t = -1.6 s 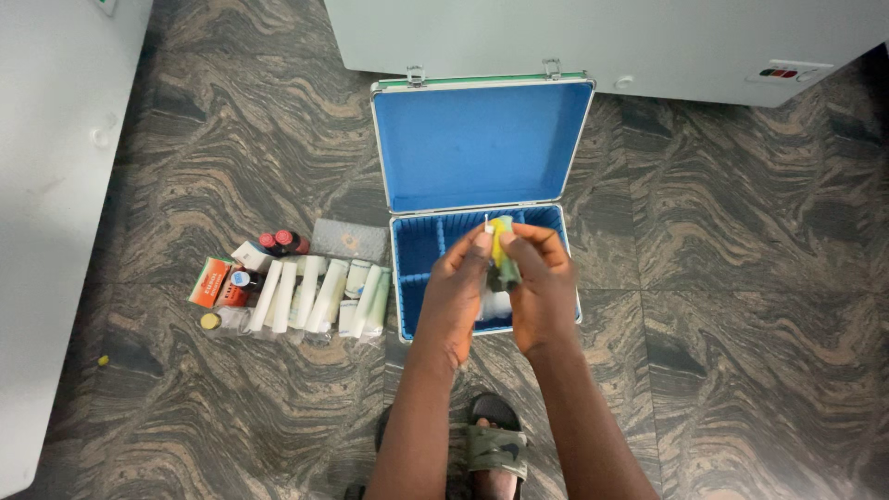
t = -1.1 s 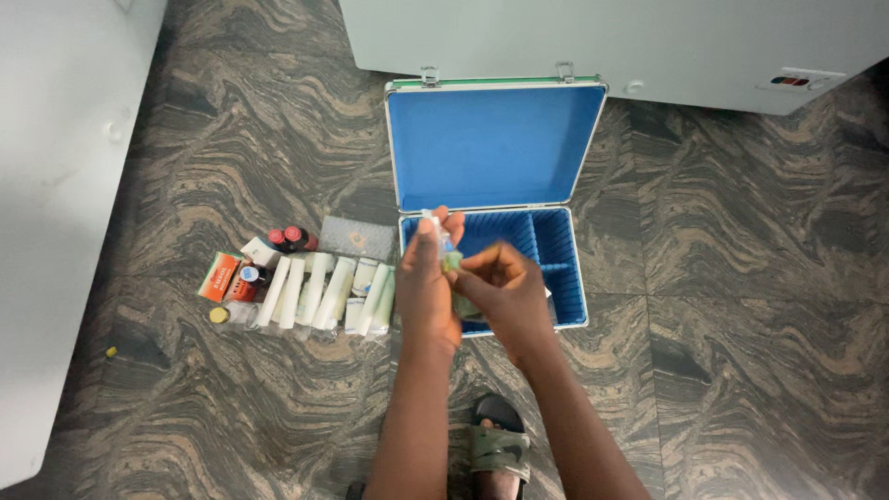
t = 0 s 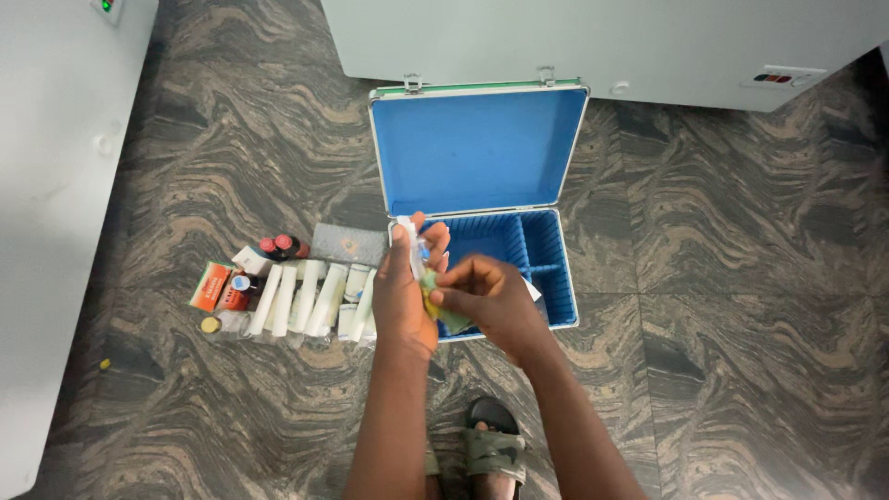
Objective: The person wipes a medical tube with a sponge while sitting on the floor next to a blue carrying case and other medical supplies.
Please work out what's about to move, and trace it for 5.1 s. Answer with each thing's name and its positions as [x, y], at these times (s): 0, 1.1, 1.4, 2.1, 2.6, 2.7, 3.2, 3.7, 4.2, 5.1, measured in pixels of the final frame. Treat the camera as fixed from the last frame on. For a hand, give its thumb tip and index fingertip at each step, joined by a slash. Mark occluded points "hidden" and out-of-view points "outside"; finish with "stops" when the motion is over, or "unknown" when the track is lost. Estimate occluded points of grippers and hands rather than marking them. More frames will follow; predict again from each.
yellow and green sponge: [443, 301] [456, 288] [441, 302] [486, 257] [506, 252] [501, 254] [498, 261] [517, 251] [511, 255] [519, 309]
wrapped medical tube with blue part: [415, 253] [406, 276] [394, 273] [434, 279] [467, 269] [469, 273] [464, 279] [456, 273] [455, 271] [472, 276]
left hand: [397, 230]/[420, 220] [369, 244]/[405, 231] [360, 251]/[395, 238] [415, 236]/[450, 234] [490, 263]/[490, 260] [495, 274]/[493, 261] [490, 280]/[491, 260] [482, 269]/[474, 231] [482, 266]/[474, 228] [497, 285]/[500, 239]
right hand: [438, 295]/[443, 288] [442, 301]/[442, 283] [431, 318]/[421, 295] [473, 259]/[481, 236] [496, 253]/[502, 232] [493, 257]/[496, 236] [493, 260]/[490, 243] [505, 251]/[510, 233] [503, 256]/[505, 238] [500, 264]/[493, 259]

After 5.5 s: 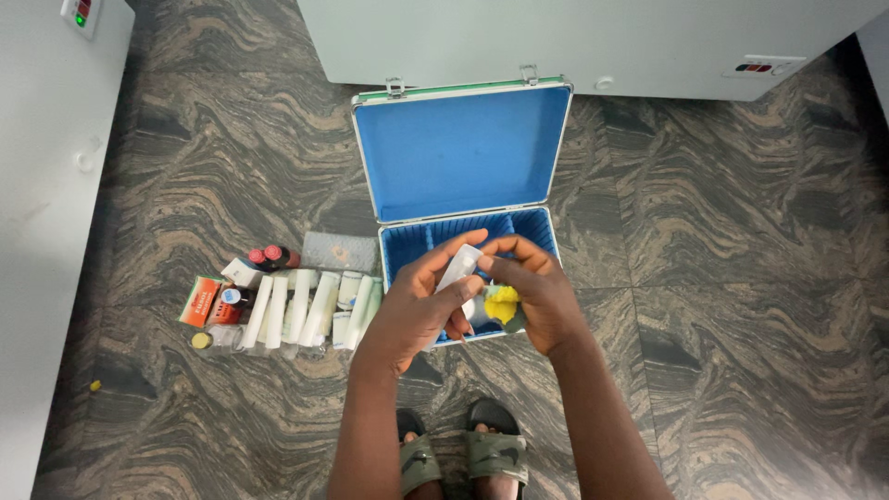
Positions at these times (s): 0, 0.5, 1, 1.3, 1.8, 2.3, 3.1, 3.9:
yellow and green sponge: [503, 306] [499, 302] [494, 301] [502, 266] [462, 261] [463, 260] [444, 273] [441, 270]
wrapped medical tube with blue part: [457, 275] [460, 271] [454, 296] [447, 301] [438, 296] [443, 285] [420, 269] [430, 283]
left hand: [481, 281]/[481, 235] [479, 275]/[476, 240] [473, 265]/[476, 249] [462, 263]/[464, 245] [445, 255]/[445, 236] [451, 256]/[454, 238] [413, 241]/[411, 218] [412, 246]/[409, 235]
right hand: [486, 260]/[484, 257] [488, 258]/[488, 258] [484, 258]/[484, 258] [511, 234]/[503, 236] [463, 249]/[461, 244] [464, 249]/[466, 245] [457, 263]/[443, 261] [432, 280]/[444, 260]

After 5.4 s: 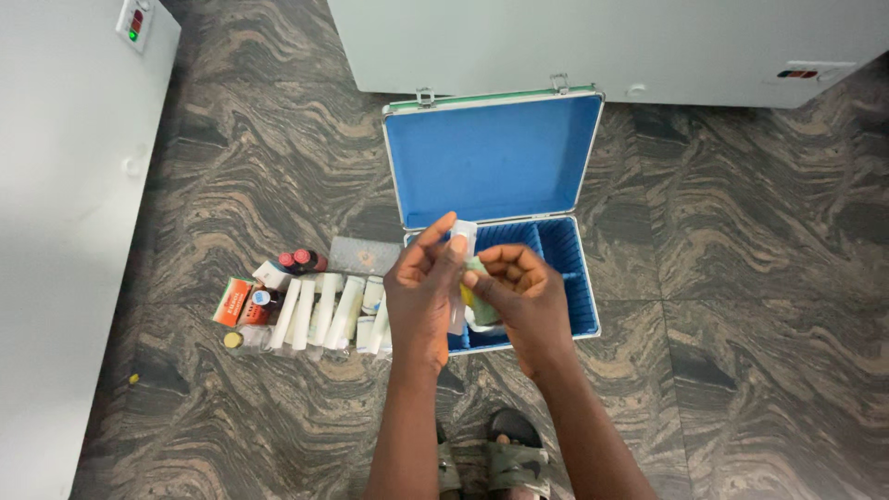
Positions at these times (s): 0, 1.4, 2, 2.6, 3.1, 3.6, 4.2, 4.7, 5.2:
yellow and green sponge: [478, 290] [435, 305] [432, 312] [503, 273] [526, 271] [524, 290] [593, 306] hidden hidden
wrapped medical tube with blue part: [460, 275] [393, 264] [388, 264] [465, 297] [483, 271] [483, 273] [567, 271] [583, 309] [551, 315]
left hand: [461, 243]/[455, 220] [369, 243]/[360, 229] [357, 245]/[388, 231] [468, 262]/[483, 249] [501, 284]/[485, 250] [494, 284]/[494, 252] [492, 297]/[465, 238] [500, 292]/[475, 237] [506, 299]/[487, 252]
right hand: [472, 277]/[481, 259] [429, 304]/[431, 289] [430, 310]/[429, 291] [483, 270]/[486, 255] [533, 260]/[529, 240] [512, 260]/[509, 262] [607, 285]/[601, 291] [608, 323]/[601, 330] [575, 324]/[573, 339]

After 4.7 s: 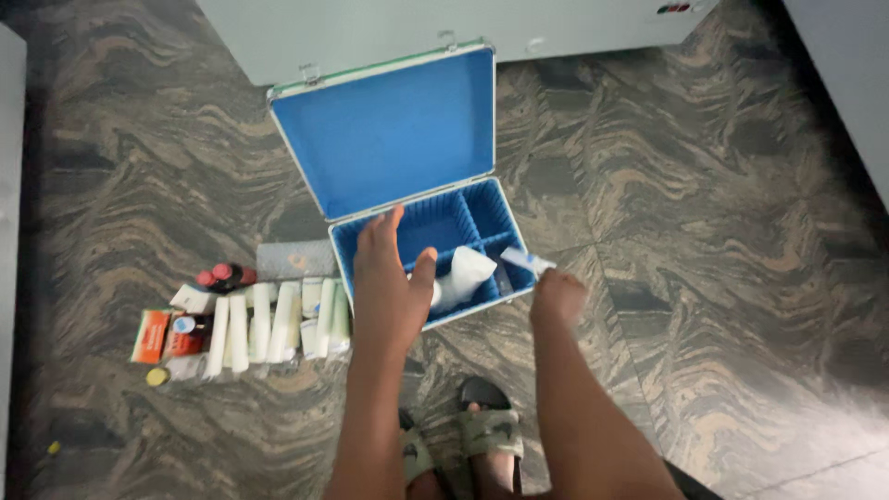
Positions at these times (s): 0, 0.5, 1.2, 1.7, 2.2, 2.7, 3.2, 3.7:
yellow and green sponge: hidden hidden [492, 258] [394, 290] [267, 379] [313, 361] [389, 365] [415, 346]
wrapped medical tube with blue part: [526, 261] [501, 276] hidden hidden hidden hidden hidden hidden
dark bottle with red cap: [235, 275] [235, 275] [235, 275] [235, 275] [235, 275] [235, 275] [236, 290] [238, 306]
left hand: [430, 253]/[395, 204] [439, 260]/[412, 218] [368, 289]/[345, 257] [358, 340]/[312, 328] [290, 382]/[245, 387] [273, 349]/[235, 347] [242, 313]/[207, 300] [230, 310]/[223, 294]
right hand: [550, 269]/[547, 278] [523, 279]/[525, 294] [501, 224]/[490, 233] [381, 257]/[377, 266] [236, 358]/[252, 357] [306, 359]/[303, 332] [377, 365]/[374, 342] [409, 351]/[405, 327]

